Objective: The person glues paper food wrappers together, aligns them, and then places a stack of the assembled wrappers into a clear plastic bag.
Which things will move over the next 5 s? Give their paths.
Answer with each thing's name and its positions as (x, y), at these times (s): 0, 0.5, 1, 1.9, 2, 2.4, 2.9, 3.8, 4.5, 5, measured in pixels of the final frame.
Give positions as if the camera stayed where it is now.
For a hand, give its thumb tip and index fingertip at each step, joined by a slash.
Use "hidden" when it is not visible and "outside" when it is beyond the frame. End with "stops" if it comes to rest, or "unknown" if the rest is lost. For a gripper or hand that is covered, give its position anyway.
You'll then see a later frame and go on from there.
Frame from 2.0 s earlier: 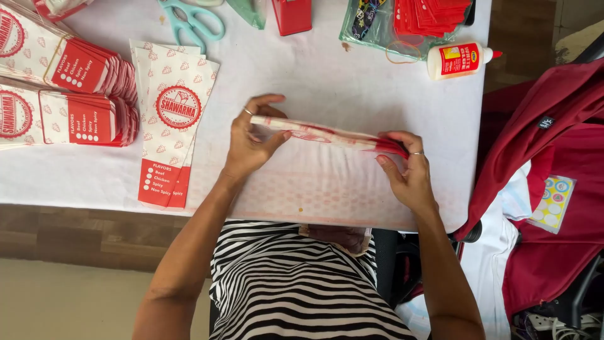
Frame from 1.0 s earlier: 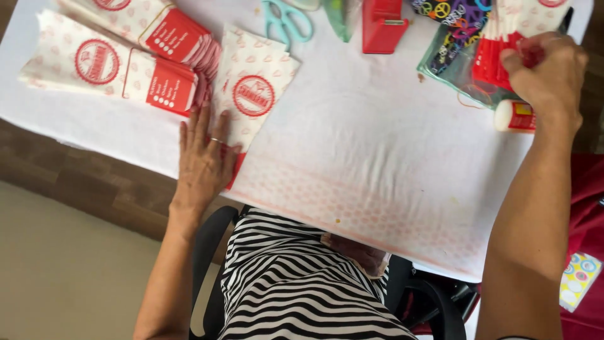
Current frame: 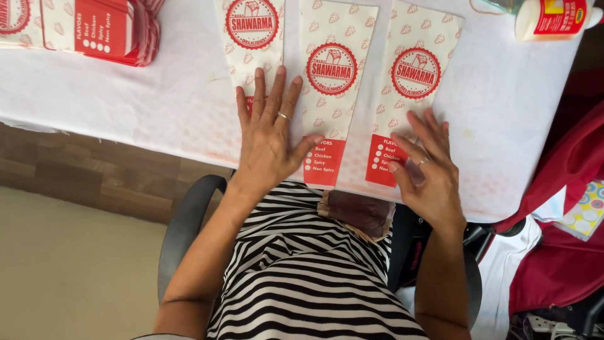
red and white shawarma wrapper: (256, 45) (261, 57) (261, 57) (261, 57) (261, 57) (261, 57) (261, 57) (266, 63) (320, 85) (319, 86)
red and white shawarma wrapper: (330, 92) (331, 94) (331, 94) (365, 93) stops
red and white shawarma wrapper: (408, 95) (411, 100) (409, 107) (415, 109) stops
left hand: (322, 135)/(300, 81) (381, 194)/(383, 186) (384, 187)/(380, 186) (354, 162)/(373, 144) (352, 164)/(370, 151) (346, 189)/(346, 181) (349, 178)/(344, 178) (284, 147)/(299, 120) (304, 180)/(303, 171) (301, 172)/(300, 169)
right hand: (388, 161)/(390, 137) (379, 196)/(387, 186) (389, 190)/(395, 191) (401, 191)/(399, 176) (405, 192)/(404, 176) (356, 190)/(360, 183) (357, 181)/(363, 182) (363, 183)/(349, 165) (312, 180)/(316, 172) (309, 175)/(313, 173)

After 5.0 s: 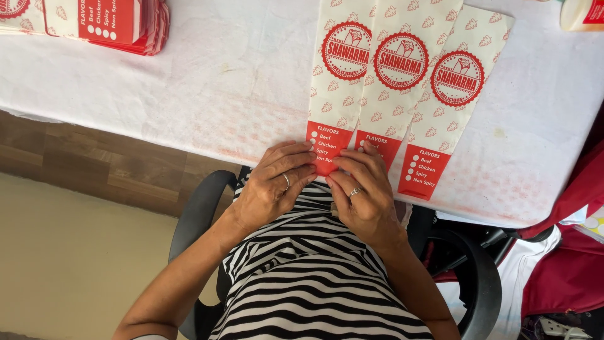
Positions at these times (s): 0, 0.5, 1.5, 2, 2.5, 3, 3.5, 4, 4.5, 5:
white glue bottle: (585, 13) (585, 13) outside (469, 211) (460, 211) (491, 225) (485, 221) (454, 202) (412, 190) (412, 191)
left hand: (319, 173)/(317, 169) (309, 165)/(318, 164) (413, 180)/(409, 182) (398, 200)/(415, 179) (398, 196)/(416, 179) (416, 188)/(414, 181) (406, 177)/(417, 178) (364, 178)/(366, 174) (361, 191)/(367, 174) (359, 173)/(367, 172)
right hand: (327, 176)/(331, 174) (334, 172)/(336, 172) (601, 149)/outside (456, 219)/(494, 214) (450, 217)/(483, 214) (483, 230)/(514, 236) (475, 228)/(511, 228) (448, 213)/(486, 203) (406, 200)/(440, 191) (402, 200)/(437, 194)

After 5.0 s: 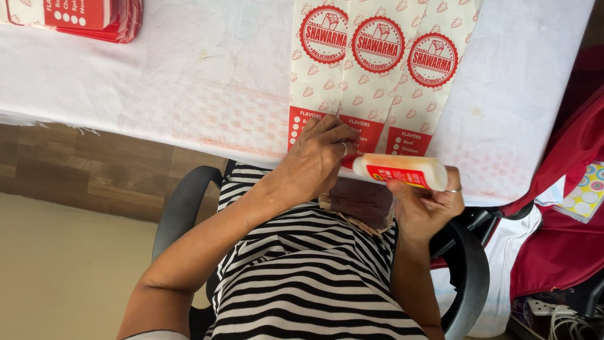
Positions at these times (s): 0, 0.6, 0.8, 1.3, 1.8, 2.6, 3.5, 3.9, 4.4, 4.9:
white glue bottle: (398, 171) (412, 172) (379, 163) (357, 157) (352, 158) (410, 141) (508, 136) stops
left hand: (345, 155)/(352, 154) (298, 144)/(308, 144) (297, 158)/(297, 147) (295, 163)/(298, 146) (290, 155)/(299, 146) (281, 140)/(301, 145) (398, 181)/(401, 177) (398, 175)/(393, 174) (387, 172)/(394, 164) (397, 170)/(396, 161)
right hand: (389, 182)/(423, 173) (407, 180)/(438, 172) (373, 174)/(405, 161) (353, 170)/(382, 154) (346, 169)/(376, 158) (416, 155)/(435, 141) (414, 189)/(418, 185) (419, 178)/(423, 180) (414, 172)/(430, 168) (420, 173)/(429, 167)

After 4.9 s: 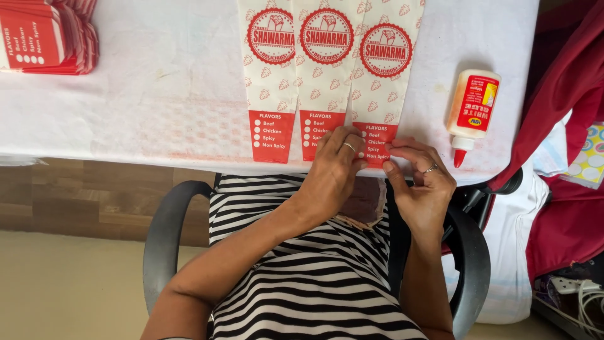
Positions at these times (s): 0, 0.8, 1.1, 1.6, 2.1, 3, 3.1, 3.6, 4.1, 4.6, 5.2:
left hand: (365, 159)/(363, 150) (310, 165)/(314, 153) (308, 167)/(306, 164) (309, 159)/(303, 162) (304, 157)/(306, 151) (254, 165)/(254, 158) (252, 166)/(252, 163) (256, 157)/(251, 158) (249, 155)/(247, 143) (255, 155)/(238, 135) (286, 138)/(256, 98)
right hand: (384, 159)/(390, 151) (334, 165)/(335, 152) (330, 170)/(329, 163) (329, 157)/(337, 161) (331, 158)/(334, 150) (273, 167)/(272, 161) (275, 168)/(275, 163) (276, 157)/(283, 160) (275, 157)/(273, 146) (269, 156)/(272, 147) (335, 123)/(381, 74)

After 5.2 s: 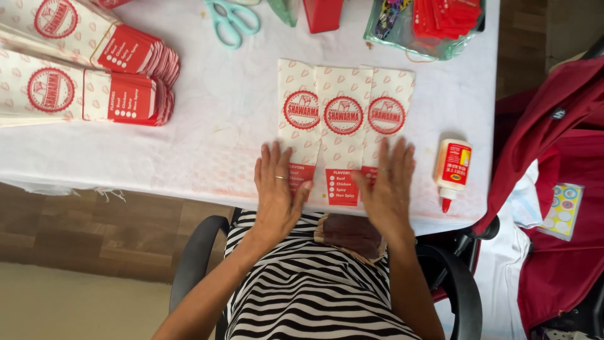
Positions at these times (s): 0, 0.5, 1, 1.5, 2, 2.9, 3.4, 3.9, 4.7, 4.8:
red and white shawarma wrapper: (301, 127) (333, 139) (357, 127) hidden hidden hidden hidden hidden hidden hidden
red and white shawarma wrapper: (384, 132) (355, 125) (384, 117) hidden hidden hidden hidden hidden hidden hidden
round brown cloth pad: (350, 236) (350, 236) (350, 236) (350, 236) (350, 236) (380, 249) (325, 160) stops
left hand: (313, 182)/(293, 151) (337, 160)/(312, 134) (343, 138)/(324, 121) (330, 128)/(321, 115) (338, 152)/(335, 132) (365, 238)/(371, 232) (327, 158)/(327, 141) (309, 166)/(313, 157) (294, 157)/(280, 157) (301, 157)/(279, 156)
right hand: (350, 172)/(385, 139) (335, 172)/(362, 138) (368, 142)/(406, 97) unknown

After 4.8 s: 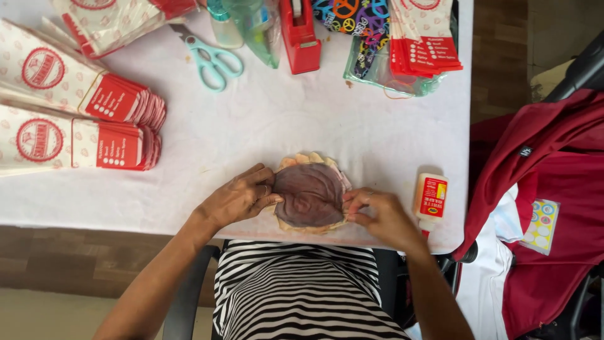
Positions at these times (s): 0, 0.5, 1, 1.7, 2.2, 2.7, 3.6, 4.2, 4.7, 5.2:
thick stack of shawarma wrappers: (422, 26) (434, 2) outside (474, 11) (251, 124) (274, 133) (279, 134) (289, 130) (308, 135) (322, 78)
left hand: (285, 200)/(264, 197) (412, 18)/(403, 42) (436, 14)/(404, 27) (456, 5)/(442, 1) (280, 130)/(276, 113) (243, 157)/(213, 101) (267, 155)/(216, 97) (270, 149)/(219, 95) (297, 137)/(304, 90) (316, 88)/(306, 61)
right hand: (355, 209)/(354, 208) (449, 19)/(448, 39) (434, 22)/(439, 48) (446, 51)/(467, 15) (323, 160)/(324, 115) (340, 149)/(339, 107) (285, 175)/(292, 99) (308, 170)/(301, 91) (347, 128)/(334, 118) (398, 120)/(523, 79)

